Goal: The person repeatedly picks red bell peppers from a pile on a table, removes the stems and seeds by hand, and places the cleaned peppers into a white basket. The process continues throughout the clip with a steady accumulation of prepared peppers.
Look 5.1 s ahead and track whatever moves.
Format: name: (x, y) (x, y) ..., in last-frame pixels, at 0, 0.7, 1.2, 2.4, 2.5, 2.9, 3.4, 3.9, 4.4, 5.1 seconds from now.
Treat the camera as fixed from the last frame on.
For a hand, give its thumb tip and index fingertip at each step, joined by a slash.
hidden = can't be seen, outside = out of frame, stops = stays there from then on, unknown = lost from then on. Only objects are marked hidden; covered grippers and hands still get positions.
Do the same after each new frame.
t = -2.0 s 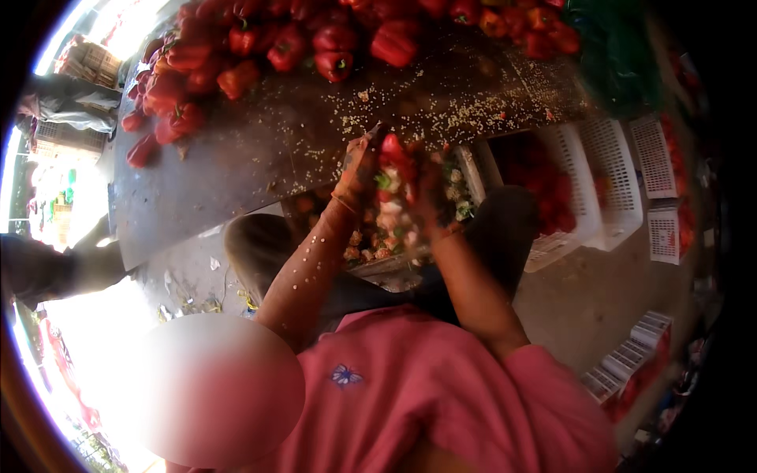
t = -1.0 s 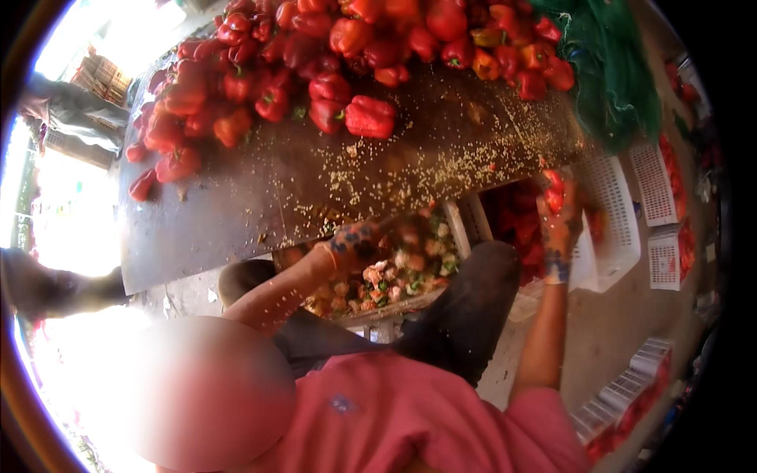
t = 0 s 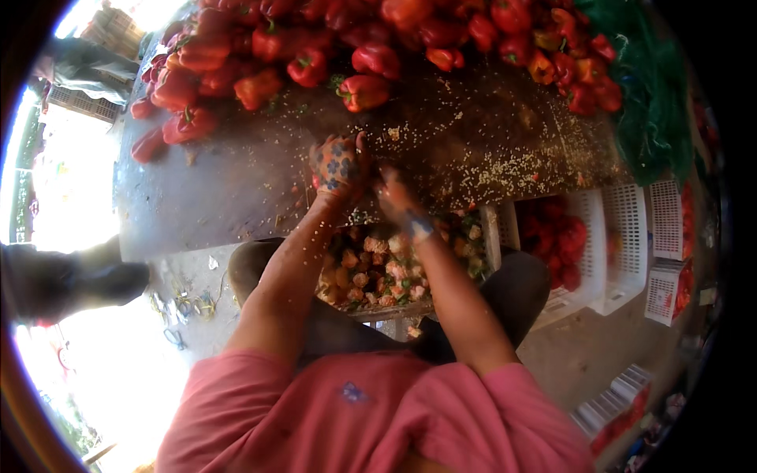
red bell pepper: (350, 173) (342, 167) (343, 173) (451, 277) (444, 263) (543, 205) hidden hidden hidden hidden
red bell pepper: (363, 92) (363, 92) (363, 92) (363, 92) (363, 92) (363, 92) (367, 167) (383, 154) (439, 175) (606, 245)
left hand: (364, 136)/(358, 147) (356, 117)/(354, 135) (329, 118)/(346, 133) (429, 228)/(413, 201) (401, 184)/(388, 168) (453, 129)/(443, 111) (373, 147)/(365, 142) (402, 120)/(387, 143) (453, 187)/(445, 163) (591, 230)/(605, 209)
right hand: (370, 185)/(370, 166) (360, 182)/(358, 159) (385, 204)/(383, 195) (412, 226)/(411, 207) (414, 215)/(413, 208) (608, 267)/(610, 262) (360, 192)/(380, 157) (394, 190)/(401, 183) (435, 201)/(440, 179) (592, 256)/(600, 240)

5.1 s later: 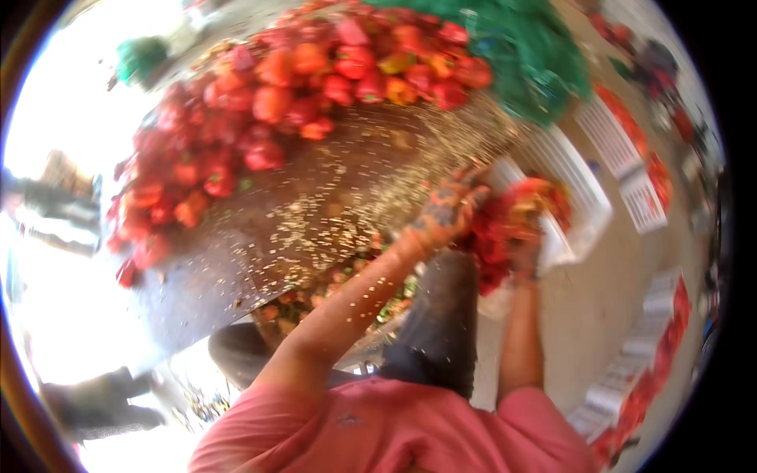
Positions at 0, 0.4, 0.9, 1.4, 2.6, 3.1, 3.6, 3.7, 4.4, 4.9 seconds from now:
red bell pepper: (264, 155) (250, 146) (279, 259) (284, 231) (373, 238) (376, 248) (391, 190) (467, 170) hidden hidden
red bell pepper: (219, 181) (219, 181) (219, 181) (219, 181) (219, 181) (219, 181) (219, 181) (219, 181) (204, 228) (270, 261)
left hand: (479, 201)/(484, 176) (272, 168)/(263, 151) (280, 253)/(268, 232) (284, 197)/(284, 208) (336, 226)/(343, 221) (368, 241)/(373, 220) (343, 187)/(348, 176) (344, 173)/(341, 155) (216, 220)/(194, 213) (276, 245)/(274, 234)
right hand: (518, 221)/(521, 203) (520, 192)/(521, 179) (295, 253)/(299, 235) (315, 262)/(320, 242) (374, 232)/(351, 236) (396, 246)/(381, 237) (382, 276)/(370, 264) (368, 290)/(361, 270) (309, 263)/(303, 259) (300, 263)/(292, 235)

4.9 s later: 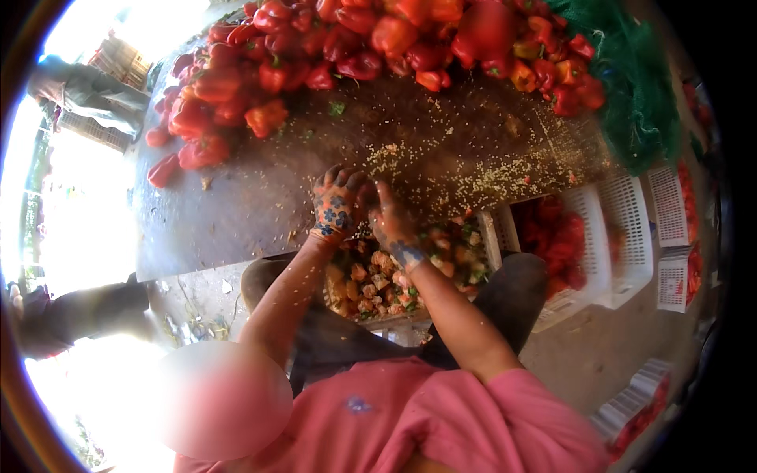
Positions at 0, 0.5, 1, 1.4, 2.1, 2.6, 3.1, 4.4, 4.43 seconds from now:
red bell pepper: (355, 201) (362, 165) (358, 156) (395, 185) (557, 227) hidden hidden hidden hidden
orange-red bell pepper: (394, 35) (394, 35) (394, 35) (394, 35) (394, 35) (394, 35) (390, 111) (398, 147) (397, 147)
left hand: (361, 184)/(361, 171) (369, 121)/(364, 141) (360, 114)/(359, 133) (370, 149)/(376, 150) (514, 146)/(509, 130) (414, 116)/(415, 93) (391, 126)/(389, 86) (406, 107)/(400, 124) (406, 105)/(400, 122)
right hand: (376, 211)/(377, 178) (376, 163)/(378, 159) (391, 194)/(392, 191) (406, 181)/(404, 170) (584, 245)/(589, 236) (495, 175)/(497, 159) (457, 168)/(454, 159) (402, 171)/(420, 153) (400, 171)/(419, 152)

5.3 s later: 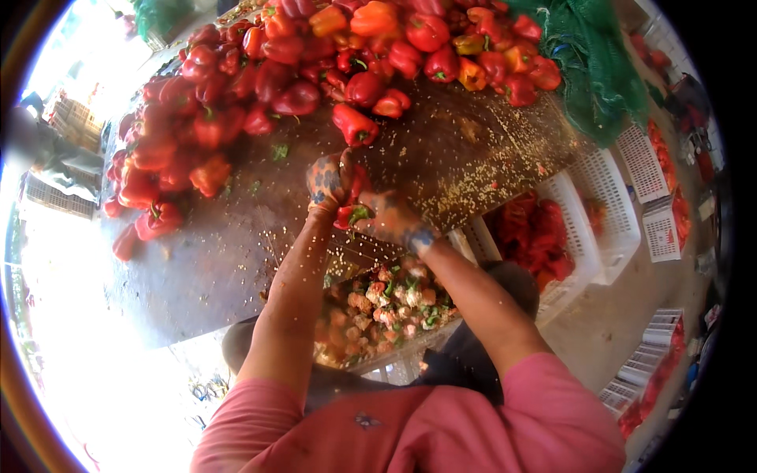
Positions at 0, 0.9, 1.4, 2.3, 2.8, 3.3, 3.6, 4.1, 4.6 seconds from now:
orange-red bell pepper: (351, 199) (450, 201) hidden hidden hidden hidden hidden hidden hidden
red bell pepper: (354, 124) (354, 124) (344, 131) (333, 205) (352, 204) (358, 224) (396, 223) (558, 204) hidden
left hand: (351, 150)/(346, 165) (274, 251)/(274, 231) (362, 129)/(355, 124) (343, 162)/(347, 188) (344, 154)/(345, 175) (317, 183)/(339, 193) (385, 201)/(384, 191) (509, 175)/(498, 163) (136, 153)/(130, 153)
right hand: (365, 223)/(355, 209) (445, 186)/(431, 185) (565, 217)/(567, 201) (355, 206)/(357, 209) (379, 176)/(378, 173) (387, 254)/(382, 226) (403, 239)/(406, 226) (577, 238)/(586, 227) (522, 193)/(523, 175)

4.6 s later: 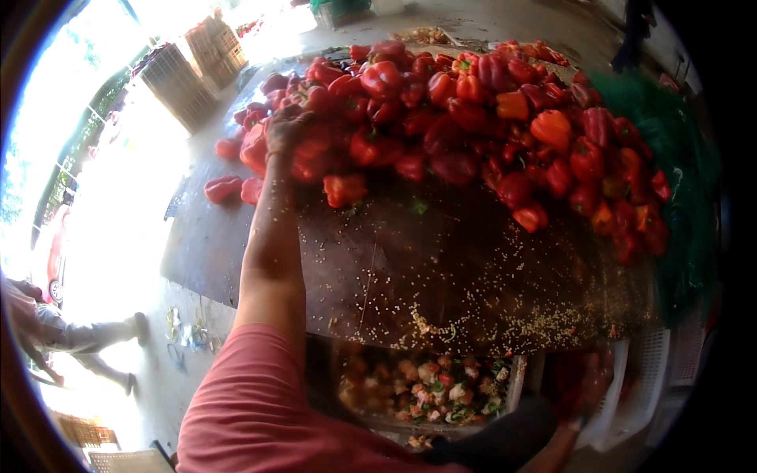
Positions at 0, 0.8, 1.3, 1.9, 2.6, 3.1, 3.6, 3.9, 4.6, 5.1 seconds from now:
long red bell pepper: hidden (461, 286) (461, 286) (448, 290) (453, 312) (459, 312) (459, 308) (463, 316) (451, 329) (441, 312)
red bell pepper: hidden hidden (402, 274) (421, 269) stops
red bell pepper: hidden (353, 185) (453, 231) (459, 228) stops
large red bell pepper: hidden (296, 148) (391, 197) (402, 203) stops
tapered red bell pepper: hidden (459, 200) (480, 201) (486, 204) stops
left hand: (307, 116)/(301, 110) (297, 161)/(294, 152) (408, 227)/(392, 209) (464, 289)/(463, 261) (489, 281)/(472, 294) (491, 279)/(476, 290) (492, 276)/(477, 287) (487, 270)/(475, 280) (451, 341)/(455, 322) (432, 315)/(437, 302)
right hand: (593, 355)/(603, 340) (365, 194)/(353, 169) (453, 249)/(456, 207) (466, 293)/(480, 278) (473, 332)/(478, 325) (476, 336)/(480, 335) (474, 332)/(481, 323) (487, 323)/(484, 318) (460, 334)/(465, 316) (462, 315)/(469, 306)

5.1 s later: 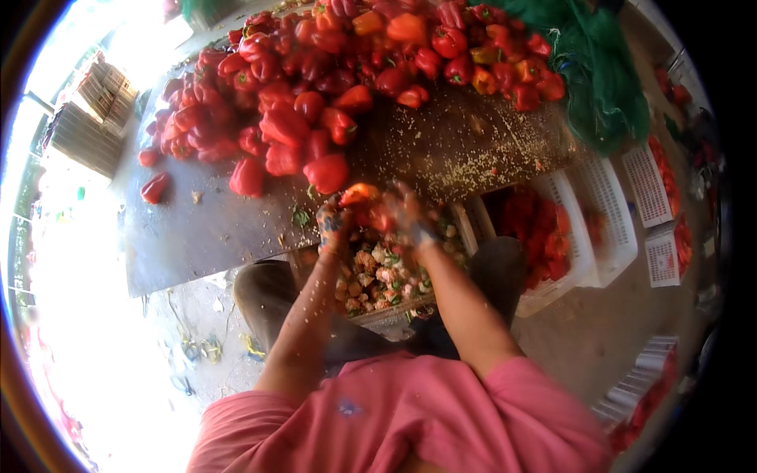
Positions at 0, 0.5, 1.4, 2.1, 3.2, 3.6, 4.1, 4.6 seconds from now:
long red bell pepper: (364, 206) (354, 217) (553, 236) hidden hidden hidden hidden hidden
red bell pepper: (326, 173) (326, 173) (320, 176) (342, 207) (378, 163) hidden hidden hidden
red bell pepper: (338, 125) (338, 125) (338, 125) (338, 125) (338, 125) (341, 122) (367, 189) (374, 170)
left hand: (354, 206)/(355, 195) (343, 216)/(351, 217) (353, 183)/(351, 165) (347, 175)/(342, 181) (363, 142)/(372, 142) (365, 136)/(353, 109) (382, 166)/(369, 165) (386, 138)/(380, 156)
right hand: (381, 195)/(385, 188) (385, 219)/(382, 211) (567, 215)/(571, 203) (362, 203)/(362, 199) (499, 201)/(493, 194) (581, 242)/(585, 231) (380, 197)/(384, 176) (395, 191)/(402, 192)

